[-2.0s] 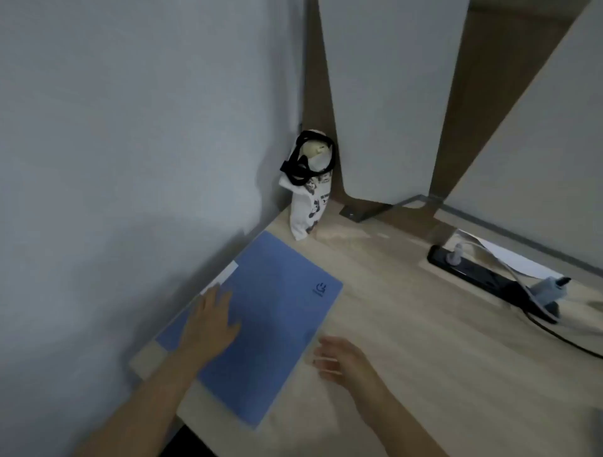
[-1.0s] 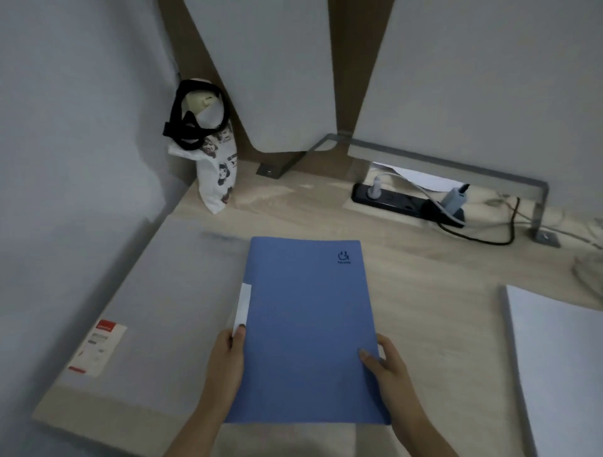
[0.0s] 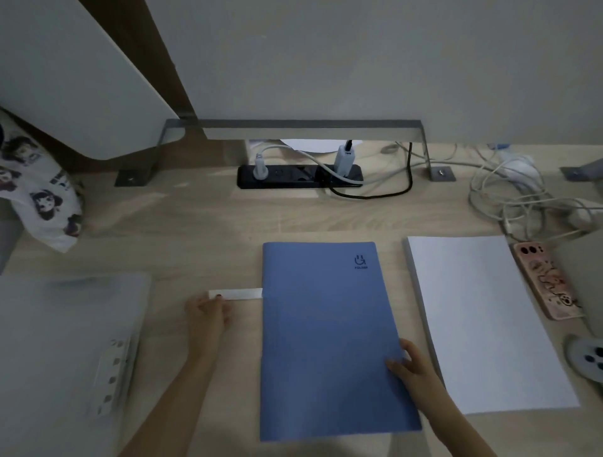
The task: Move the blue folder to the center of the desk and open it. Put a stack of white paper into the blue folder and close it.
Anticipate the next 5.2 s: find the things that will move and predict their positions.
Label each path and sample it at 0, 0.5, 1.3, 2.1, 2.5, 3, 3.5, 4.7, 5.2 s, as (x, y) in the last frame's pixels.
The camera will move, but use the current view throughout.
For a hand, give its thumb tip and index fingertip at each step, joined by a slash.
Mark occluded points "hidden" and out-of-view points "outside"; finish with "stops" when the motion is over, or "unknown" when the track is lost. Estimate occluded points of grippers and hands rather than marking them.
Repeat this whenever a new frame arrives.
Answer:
blue folder: (332, 337) (325, 337) (279, 334) (271, 330) (272, 330) (267, 327) (243, 323) stops
stack of white paper: (485, 320) (485, 320) (485, 320) (485, 320) (485, 320) (485, 320) (485, 320) (498, 317) (505, 316)
left hand: (218, 298)/(219, 297) (286, 334)/(270, 305) (208, 350)/(201, 328) (263, 322)/(263, 317) (276, 317)/(269, 296) (285, 313)/(272, 284) (365, 315)/(355, 297) (440, 324)/(444, 322) (460, 321)/(467, 308)
right hand: (387, 360)/(384, 345) (380, 360)/(383, 334) (240, 342)/(253, 306) (246, 363)/(258, 338) (318, 347)/(327, 314) (313, 347)/(324, 323) (423, 331)/(421, 304) (444, 331)/(450, 308) (470, 324)/(457, 310)

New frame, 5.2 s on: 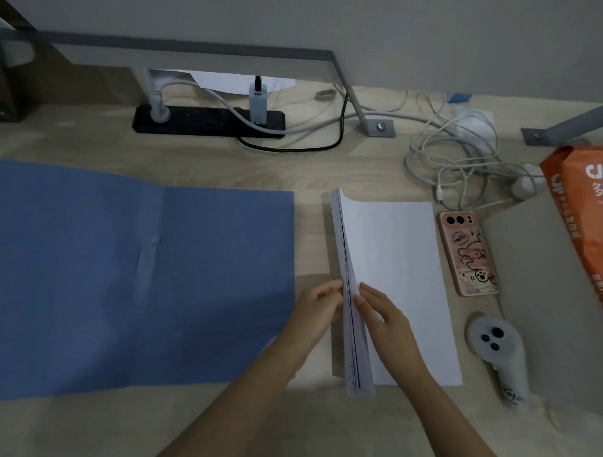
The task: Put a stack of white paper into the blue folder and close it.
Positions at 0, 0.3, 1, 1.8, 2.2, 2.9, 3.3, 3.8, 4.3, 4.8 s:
blue folder: (146, 283) (146, 283) (146, 283) (146, 283) (146, 283) (146, 283) (146, 283) (162, 275) (162, 268) (238, 262)
stack of white paper: (398, 290) (395, 290) (398, 290) (391, 291) (386, 290) (228, 284) (230, 278) (227, 280) (222, 280) (269, 238)
left hand: (341, 293)/(357, 279) (339, 294)/(354, 282) (352, 313)/(323, 271) (347, 282)/(347, 287) (334, 286)/(333, 273) (162, 288)/(169, 278) (122, 345)/(133, 341) (89, 391)/(97, 401) (90, 391)/(96, 397) (140, 319)/(148, 326)
right hand: (355, 297)/(352, 281) (359, 297)/(355, 283) (360, 300)/(357, 287) (357, 298)/(350, 284) (373, 298)/(383, 273) (280, 305)/(278, 290) (266, 304)/(263, 290) (264, 313)/(256, 300) (258, 314)/(251, 307) (289, 291)/(250, 301)

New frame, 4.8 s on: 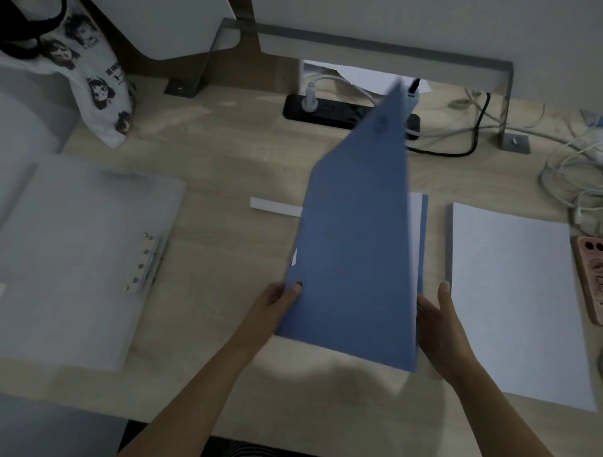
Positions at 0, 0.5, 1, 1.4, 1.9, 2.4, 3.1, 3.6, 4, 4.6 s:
blue folder: (353, 250) (358, 265) (354, 268) (350, 278) (353, 287) (351, 291) (354, 291) (350, 294) (339, 298) (313, 297)
white spine label strip: (276, 206) (276, 206) (276, 206) (276, 206) (276, 206) (276, 206) (271, 234) (266, 244) (257, 249) (241, 249)
left hand: (302, 282)/(308, 289) (304, 287)/(311, 283) (302, 291)/(312, 286) (290, 294)/(295, 294) (277, 266)/(290, 281) (297, 273)/(304, 280) (296, 250)/(261, 251) (287, 247)/(267, 249) (278, 245)/(278, 254) (256, 244)/(266, 250)
right hand: (440, 283)/(392, 285) (414, 289)/(398, 289) (406, 292)/(407, 286) (394, 299)/(391, 282) (396, 310)/(393, 292) (395, 309)/(391, 293) (399, 310)/(394, 290) (397, 316)/(392, 294) (379, 322)/(377, 301) (351, 317)/(353, 297)

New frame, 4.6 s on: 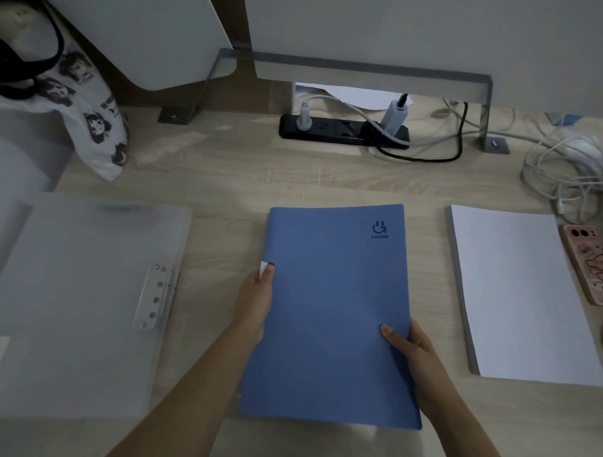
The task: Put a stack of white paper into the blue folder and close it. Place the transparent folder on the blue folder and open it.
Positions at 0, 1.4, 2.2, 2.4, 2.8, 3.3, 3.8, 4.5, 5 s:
blue folder: (334, 311) (264, 289) stops
white spine label strip: (264, 270) (203, 277) stops
transparent folder with metal clips: (92, 303) (102, 312) (350, 290) (372, 299) (389, 295) (291, 292) (299, 296) (301, 293) (305, 292)
left hand: (271, 263)/(280, 268) (25, 295)/outside (292, 265)/(293, 281) (322, 283)/(309, 279) (343, 272)/(315, 260) (207, 233)/(246, 250) (157, 282)/(167, 279) (157, 301)/(163, 297) (159, 301)/(169, 298)
right hand: (379, 326)/(378, 306) (154, 319)/(162, 299) (408, 300)/(421, 275) (430, 307)/(438, 285) (487, 283)/(471, 262) (252, 297)/(242, 251) (274, 316)/(295, 259) (284, 299)/(300, 268) (288, 298)/(302, 269)

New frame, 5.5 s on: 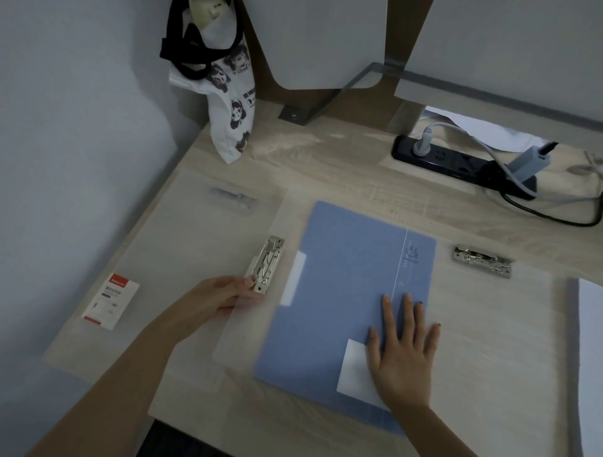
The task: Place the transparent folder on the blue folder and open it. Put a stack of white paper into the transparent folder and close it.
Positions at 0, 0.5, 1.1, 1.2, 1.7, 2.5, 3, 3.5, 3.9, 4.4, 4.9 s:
transparent folder with metal clips: (391, 322) (389, 322) (396, 330) (383, 324) (383, 323) (389, 312) (382, 323) (375, 319) stops
stack of white paper: (592, 367) (592, 367) (592, 367) (592, 367) (592, 367) (592, 367) (592, 367) (592, 367) outside outside outside
left hand: (259, 278)/(262, 286) (279, 215)/(275, 232) (421, 274)/(411, 263) (425, 285)/(411, 261) (434, 298)/(414, 256) (433, 295)/(414, 255) (433, 293)/(414, 256) outside/(589, 345) (595, 383)/outside outside outside
right hand: (374, 325)/(390, 298) (377, 325)/(390, 297) (425, 317)/(419, 304) (442, 319)/(442, 303) (448, 265)/(461, 241) (510, 247)/(505, 248) (583, 309)/(573, 295) outside outside outside outside

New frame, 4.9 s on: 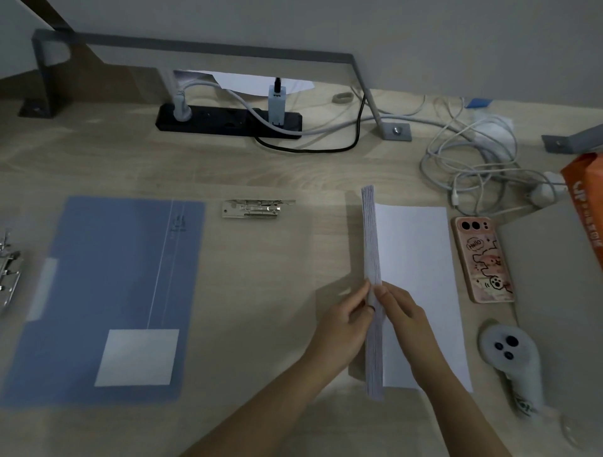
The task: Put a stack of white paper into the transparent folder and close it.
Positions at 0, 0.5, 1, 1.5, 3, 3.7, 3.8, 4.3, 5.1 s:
stack of white paper: (416, 294) (419, 293) (404, 293) (408, 293) (397, 291) (251, 321) (251, 327) (254, 311) (254, 303)
left hand: (368, 303)/(366, 275) (365, 304)/(361, 276) (371, 277)/(349, 273) (370, 284)/(344, 264) (353, 284)/(356, 273) (172, 310)/(178, 310) (173, 313)/(180, 328) (175, 293)/(174, 308) (172, 285)/(170, 294)
right hand: (377, 287)/(370, 277) (382, 288)/(373, 279) (384, 288)/(373, 278) (378, 292)/(369, 281) (400, 287)/(403, 269) (298, 298)/(291, 304) (295, 301)/(289, 305) (297, 291)/(292, 291) (297, 278)/(299, 274)

